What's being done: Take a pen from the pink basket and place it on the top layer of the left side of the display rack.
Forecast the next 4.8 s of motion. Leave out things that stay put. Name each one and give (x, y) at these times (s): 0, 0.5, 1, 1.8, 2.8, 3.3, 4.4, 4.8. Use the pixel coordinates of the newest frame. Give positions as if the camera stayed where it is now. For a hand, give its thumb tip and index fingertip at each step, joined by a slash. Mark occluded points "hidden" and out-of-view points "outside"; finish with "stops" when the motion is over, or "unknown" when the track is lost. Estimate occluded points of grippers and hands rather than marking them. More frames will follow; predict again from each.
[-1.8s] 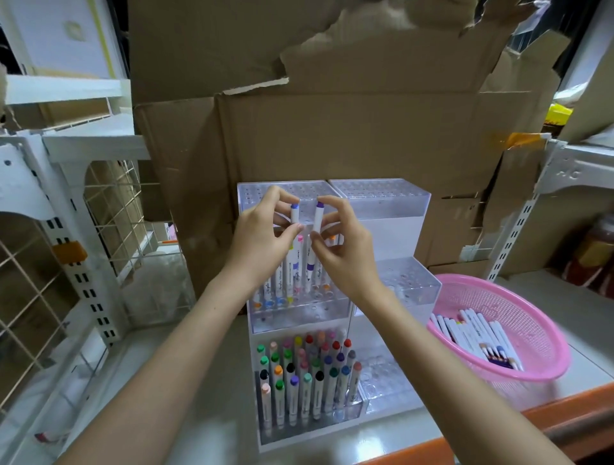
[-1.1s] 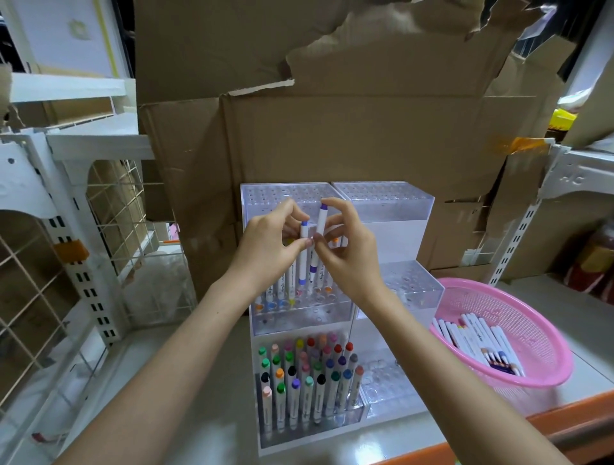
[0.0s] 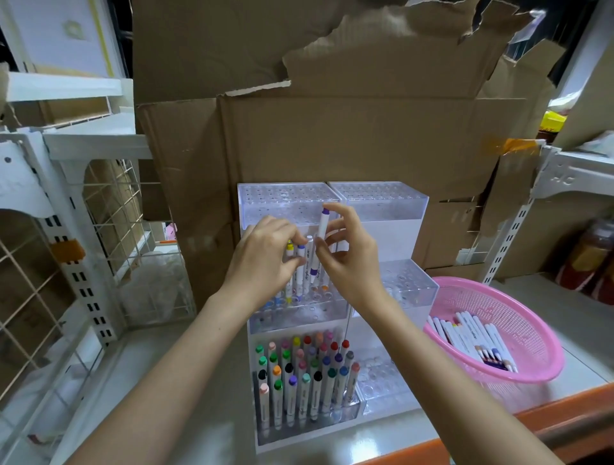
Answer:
white marker with dark purple ends: (319, 244) (315, 252) (310, 267) stops
left hand: (305, 259)/(300, 247) (287, 263)/(299, 236) (280, 268)/(298, 238) (298, 287)/(304, 234) (434, 310)/(425, 271) (506, 338)/(490, 306) (453, 328)/(443, 318) (450, 325)/(446, 324)
right hand: (317, 239)/(321, 210) (312, 247)/(317, 221) (307, 257)/(309, 238) (313, 246)/(314, 244) (419, 293)/(420, 253) (502, 331)/(498, 298) (493, 335)/(481, 319) (492, 339)/(491, 325)

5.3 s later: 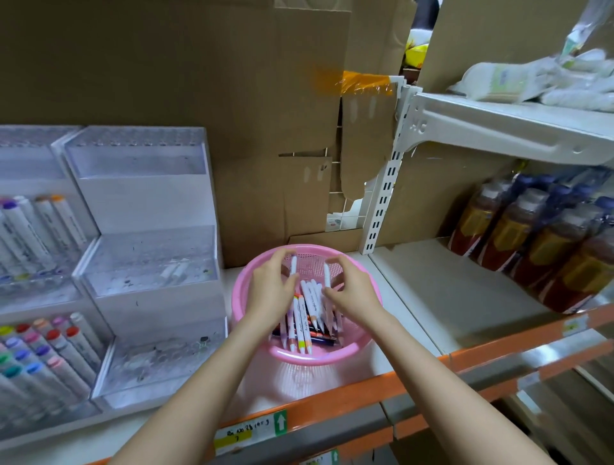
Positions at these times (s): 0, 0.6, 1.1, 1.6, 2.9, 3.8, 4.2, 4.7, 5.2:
white marker with pale lilac ends: (289, 291) (194, 234) outside outside (24, 220) (45, 240) stops
white marker with pale ends: (328, 296) (230, 234) (73, 186) (48, 195) (62, 206) (68, 207) (66, 210) (69, 214) (75, 237)
left hand: (296, 272)/(298, 249) (204, 221)/(199, 190) outside (10, 177)/outside (30, 190)/(11, 171) (47, 224)/(29, 209) (24, 232)/(31, 196) (20, 230)/(30, 195) (13, 226)/(29, 195)
right hand: (325, 287)/(324, 261) (223, 233)/(224, 199) (56, 181)/(56, 140) (18, 179)/(33, 145) (37, 192)/(48, 157) (47, 195)/(52, 160) (45, 199)/(48, 164) (49, 201)/(55, 170) (64, 224)/(56, 201)

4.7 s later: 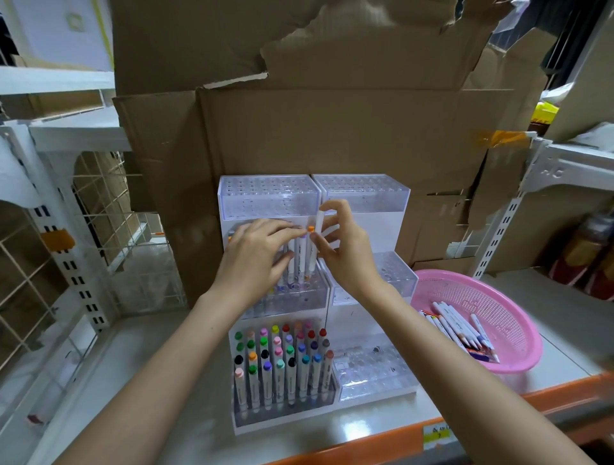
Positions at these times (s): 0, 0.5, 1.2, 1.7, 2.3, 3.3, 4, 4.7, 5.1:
white marker with pale ends: (317, 242) (312, 259) (312, 260) (312, 257) (312, 257) (312, 257) (312, 257) (312, 257) hidden
white marker with light blue ends: hidden hidden hidden hidden hidden (429, 337) (434, 320) (462, 269) (388, 247)
white marker with gray-blue ends: hidden hidden hidden hidden hidden (471, 336) (470, 325) (469, 265) (406, 242)
left hand: (291, 253)/(302, 227) (287, 250)/(300, 228) (295, 254)/(303, 227) (396, 278)/(394, 253) (464, 324)/(455, 303) (435, 329)/(430, 317) (445, 311)/(444, 291) (469, 263)/(481, 241) (397, 236)/(399, 211)
right hand: (311, 232)/(321, 210) (311, 249)/(315, 232) (305, 255)/(316, 230) (392, 275)/(397, 239) (478, 324)/(473, 302) (464, 333)/(466, 322) (465, 320)/(452, 295) (464, 264)/(466, 233) (404, 242)/(405, 207)

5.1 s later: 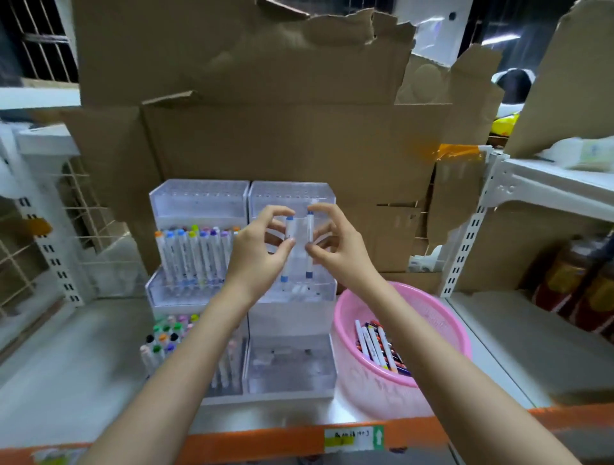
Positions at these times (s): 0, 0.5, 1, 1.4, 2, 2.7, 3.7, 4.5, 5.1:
white marker with light blue ends: (287, 248) (174, 235) (151, 235) (150, 247) (155, 261) stops
white marker with gray-blue ends: (310, 245) (209, 231) (184, 232) (172, 235) (173, 238) (171, 239) (170, 248) (168, 263) (168, 264)
left hand: (295, 239)/(293, 215) (183, 222)/(178, 199) (158, 225)/(149, 202) (158, 236)/(151, 216) (159, 245)/(153, 237) (158, 255)/(150, 244) (156, 263)/(163, 229) (155, 274)/(160, 222) (151, 268)/(159, 221)
right hand: (310, 245)/(308, 212) (201, 228)/(204, 198) (178, 229)/(179, 197) (166, 234)/(165, 202) (167, 236)/(168, 205) (164, 238)/(165, 206) (164, 240)/(166, 219) (168, 243)/(165, 235) (161, 244)/(169, 240)

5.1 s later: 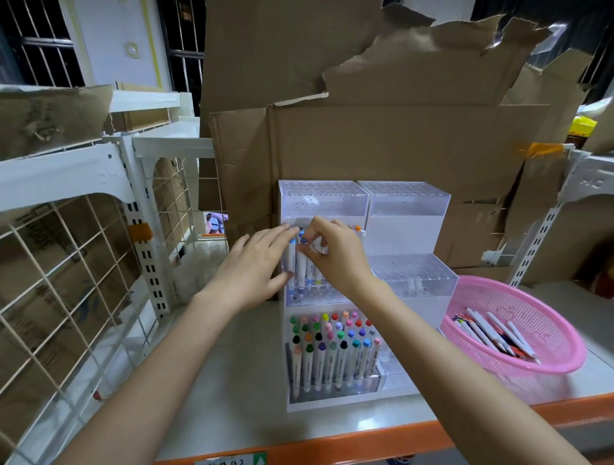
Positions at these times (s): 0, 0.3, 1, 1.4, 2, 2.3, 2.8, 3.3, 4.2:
white marker with lavender ends: hidden hidden hidden hidden (474, 345) (474, 344) (475, 339) (483, 317) (435, 240)
white marker with light gray ends: hidden hidden hidden hidden (497, 334) (495, 328) (509, 342) (503, 320) (444, 240)
left hand: (292, 269)/(298, 221) (293, 267)/(298, 222) (397, 266)/(395, 224) (489, 297)/(488, 267) (473, 329)/(465, 321) (477, 336)/(467, 323) (469, 324)/(474, 313) (479, 307)/(477, 285) (432, 231)/(434, 202)
right hand: (299, 245)/(308, 240) (300, 240)/(308, 234) (386, 261)/(389, 224) (483, 294)/(487, 259) (496, 329)/(484, 316) (493, 327)/(492, 325) (493, 332)/(497, 329) (497, 310)/(487, 289) (433, 232)/(436, 204)

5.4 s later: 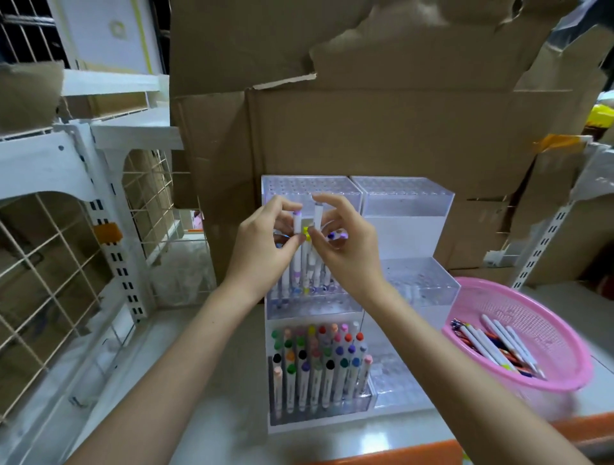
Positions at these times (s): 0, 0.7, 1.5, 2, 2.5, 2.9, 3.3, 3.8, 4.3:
white marker with lavender ends: (296, 244) (295, 255) (297, 270) (297, 270) (289, 273) stops
white marker with light gray ends: (316, 238) (312, 245) (313, 249) (314, 249) (311, 255) (308, 268) stops
left hand: (305, 234)/(299, 212) (299, 229)/(295, 219) (302, 257)/(297, 245) (301, 255)/(296, 245) (283, 265)/(295, 237) (282, 267)/(296, 236) (282, 268)/(296, 234) (298, 275)/(301, 230) (429, 288)/(422, 238)
right hand: (309, 224)/(314, 199) (305, 234)/(310, 206) (307, 237)/(313, 207) (309, 238)/(314, 209) (310, 242)/(308, 215) (306, 257)/(303, 233) (308, 250)/(310, 243) (305, 261)/(310, 227) (419, 277)/(423, 234)

